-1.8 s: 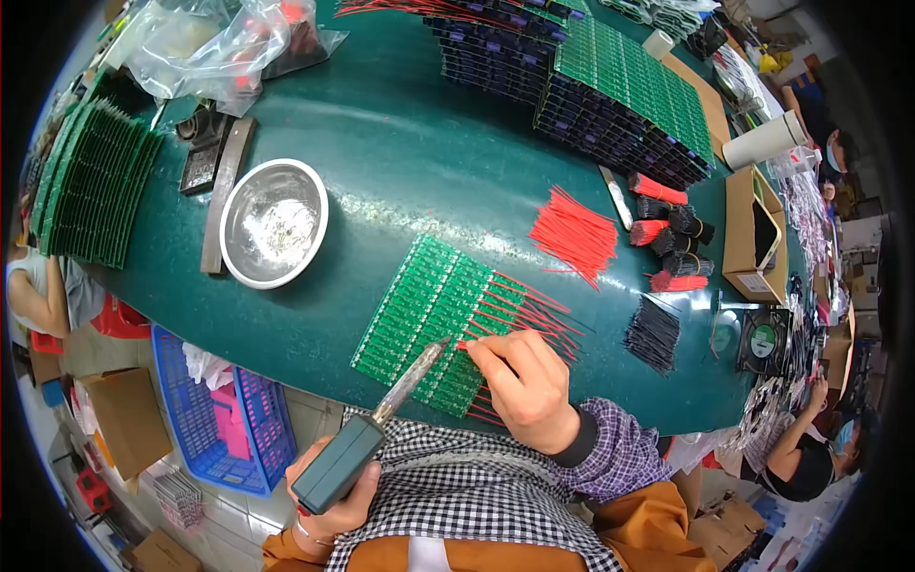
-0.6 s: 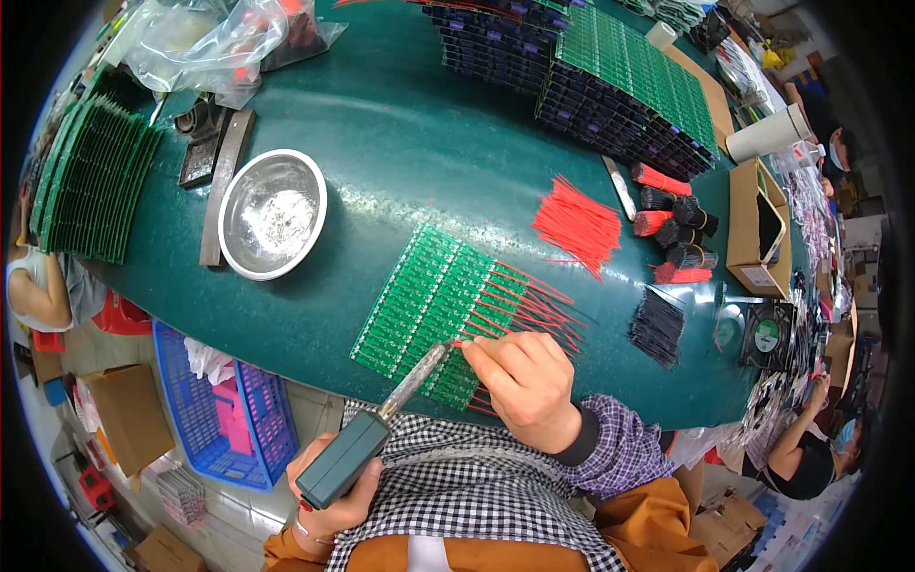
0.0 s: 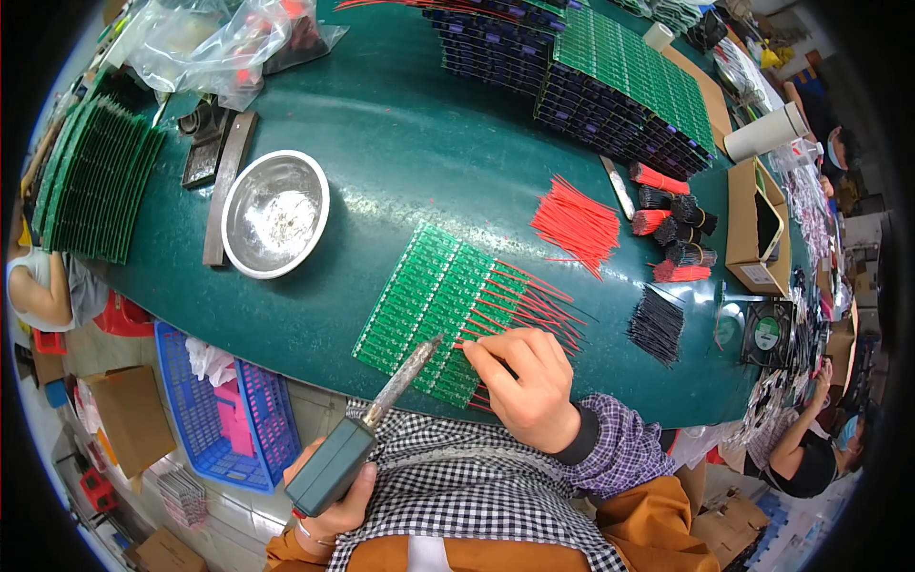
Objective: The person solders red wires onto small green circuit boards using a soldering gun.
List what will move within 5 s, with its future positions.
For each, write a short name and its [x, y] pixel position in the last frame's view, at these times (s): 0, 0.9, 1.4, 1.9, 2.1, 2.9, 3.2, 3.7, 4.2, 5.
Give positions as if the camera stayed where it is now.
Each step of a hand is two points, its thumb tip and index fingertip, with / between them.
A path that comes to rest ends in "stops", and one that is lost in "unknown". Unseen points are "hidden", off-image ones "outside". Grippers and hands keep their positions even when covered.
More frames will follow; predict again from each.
small bunch of red wires: [460, 345] [456, 349] [456, 349] [454, 357] [453, 356] [453, 357] [451, 357] [449, 364] [449, 365] hidden
right hand: [479, 369]/[472, 343] [479, 375]/[465, 350] [479, 372]/[464, 351] [474, 378]/[467, 356] [475, 377]/[462, 361] [475, 375]/[460, 361] [474, 376]/[460, 360] [467, 380]/[459, 369] [465, 377]/[458, 368] [471, 386]/[459, 372]

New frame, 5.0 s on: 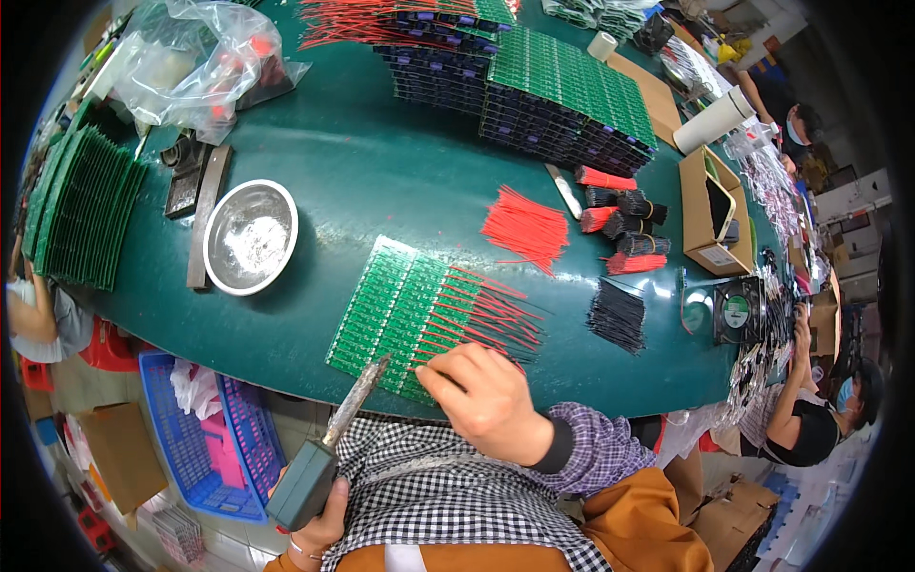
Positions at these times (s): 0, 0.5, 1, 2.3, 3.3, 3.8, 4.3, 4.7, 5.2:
soldering gun: [316, 463] [314, 463] [318, 465] [321, 466] [346, 471] [336, 483] [336, 480] [341, 477] [343, 476]
few red wires: hidden hidden hidden [432, 352] [414, 377] stops
left hand: [340, 484]/[324, 468] [339, 482]/[325, 468] [341, 483]/[328, 471] [347, 495]/[325, 471] [358, 498]/[345, 481] [352, 508]/[340, 493] [353, 509]/[338, 490] [356, 504]/[342, 486] [357, 502]/[343, 486]
right hand: [439, 387]/[426, 373] [515, 262]/[518, 254] [513, 265]/[517, 255] [450, 360]/[442, 353] [437, 392]/[424, 379] [433, 388]/[422, 380] stops

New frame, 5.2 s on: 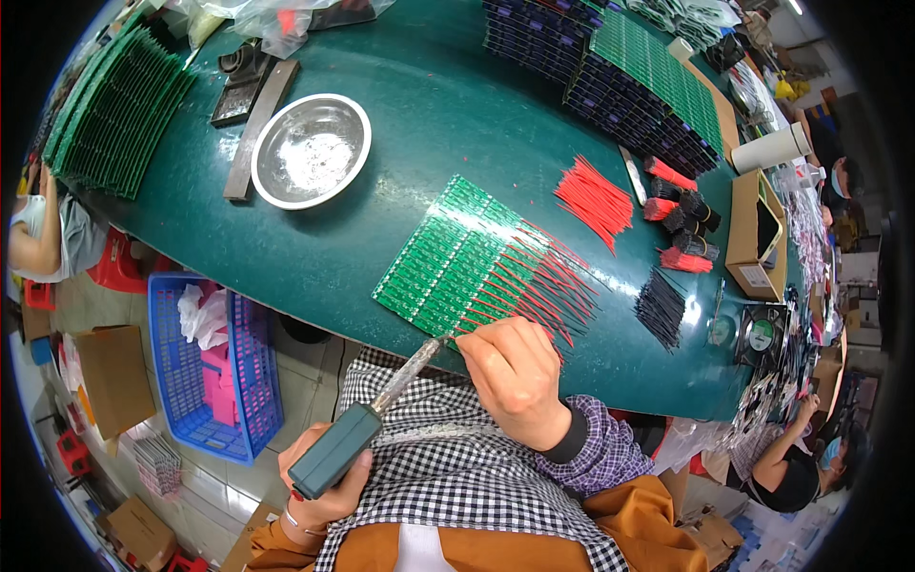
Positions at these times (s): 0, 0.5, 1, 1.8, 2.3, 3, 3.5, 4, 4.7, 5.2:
soldering gun: [355, 428] [337, 431] [297, 409] [323, 393] [322, 379] [321, 319] [374, 328] [381, 332] [374, 337] [369, 333]
small bunch of black wires: hidden hidden hidden hidden [657, 286] [598, 257] [518, 238] stops
left hand: [364, 459]/[353, 439] [354, 461]/[342, 443] [311, 428]/[293, 398] [331, 416]/[318, 386] [338, 410]/[326, 379] [346, 374]/[326, 317] [386, 368]/[374, 333] [390, 370]/[384, 343] [381, 376]/[377, 344] [385, 371]/[375, 340]

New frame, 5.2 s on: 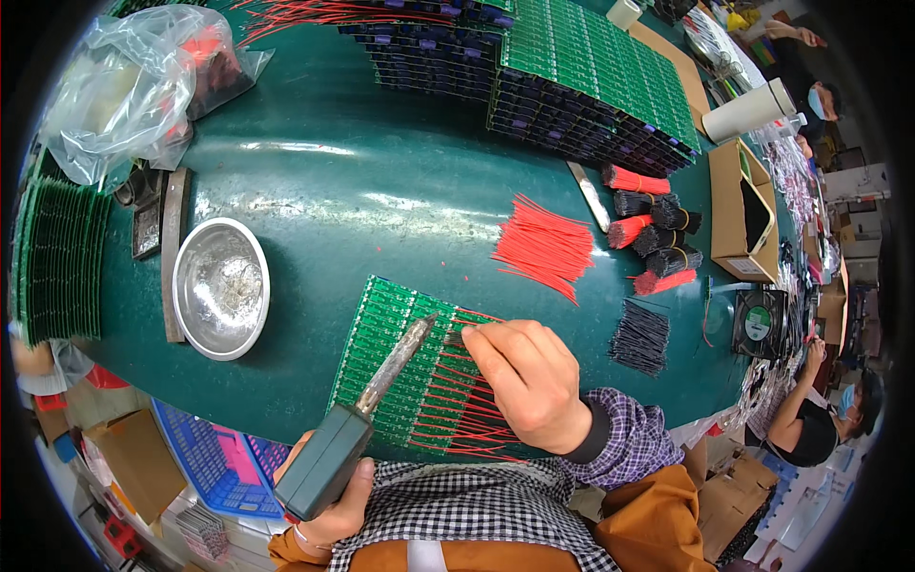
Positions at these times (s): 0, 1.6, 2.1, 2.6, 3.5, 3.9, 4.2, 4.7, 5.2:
soldering gun: [340, 435] [345, 439] [343, 439] [350, 441] [343, 446] [344, 448] [351, 447] [344, 453] [342, 451]
small bunch of black wires: [460, 330] [451, 329] [457, 332] [455, 338] [453, 338] [450, 348] stops
left hand: [364, 465]/[347, 440] [362, 471]/[349, 447] [362, 469]/[349, 448] [364, 473]/[351, 450] [360, 474]/[348, 453] stops
right hand: [481, 368]/[472, 330] [476, 367]/[466, 329] [477, 363]/[470, 329] [477, 371]/[467, 339] [475, 370]/[466, 338] [473, 382]/[464, 353] stops

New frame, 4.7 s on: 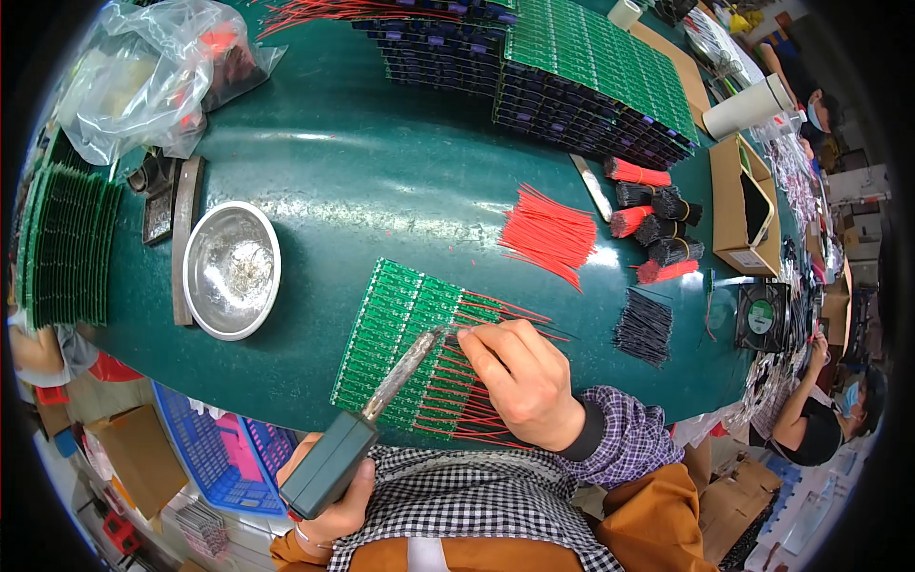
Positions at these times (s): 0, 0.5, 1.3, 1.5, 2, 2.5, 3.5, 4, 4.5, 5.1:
small bunch of black wires: [456, 332] [455, 333] [456, 333] [456, 333] [453, 340] [453, 343] [450, 353] [450, 353] [450, 354] [447, 360]
left hand: [364, 467]/[353, 445] [364, 467]/[351, 446] [366, 465]/[353, 445] [365, 466]/[352, 445] [365, 468]/[350, 448] [369, 471]/[357, 450] [363, 474]/[348, 455] [367, 478]/[354, 457] [363, 479]/[349, 461] [364, 483]/[348, 464]
right hand: [478, 365]/[469, 333] [477, 364]/[469, 335] [481, 362]/[470, 335] [478, 364]/[470, 335] [477, 375]/[467, 341] [476, 375]/[467, 346] [475, 385]/[462, 356] [471, 382]/[463, 356] [475, 385]/[461, 356] [470, 393]/[460, 364]

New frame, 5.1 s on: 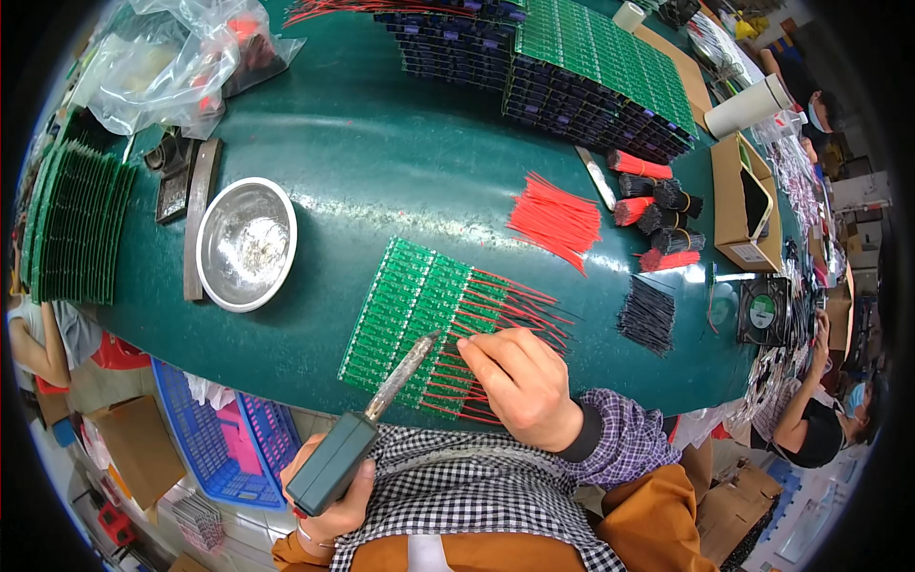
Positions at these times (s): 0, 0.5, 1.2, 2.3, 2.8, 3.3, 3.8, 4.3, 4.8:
soldering gun: [349, 439] [356, 436] [344, 443] [357, 441] [345, 450] [350, 451] [359, 448] [345, 457] [344, 461]
small bunch of black wires: [456, 340] [455, 342] [456, 341] [451, 349] [452, 348] [451, 359] [450, 358] [451, 357] [450, 366]
left hand: [366, 468]/[351, 448] [369, 468]/[357, 448] [365, 470]/[349, 451] [371, 473]/[358, 455] [365, 476]/[350, 459] [367, 480]/[353, 461] [371, 480]/[359, 462] [362, 484]/[352, 468] [362, 486]/[349, 469]
right hand: [478, 374]/[469, 343] [477, 374]/[470, 345] [475, 373]/[468, 344] [479, 382]/[464, 350] [476, 380]/[466, 351] [478, 388]/[460, 361] [475, 389]/[461, 358] [475, 385]/[459, 358] [472, 392]/[461, 367]

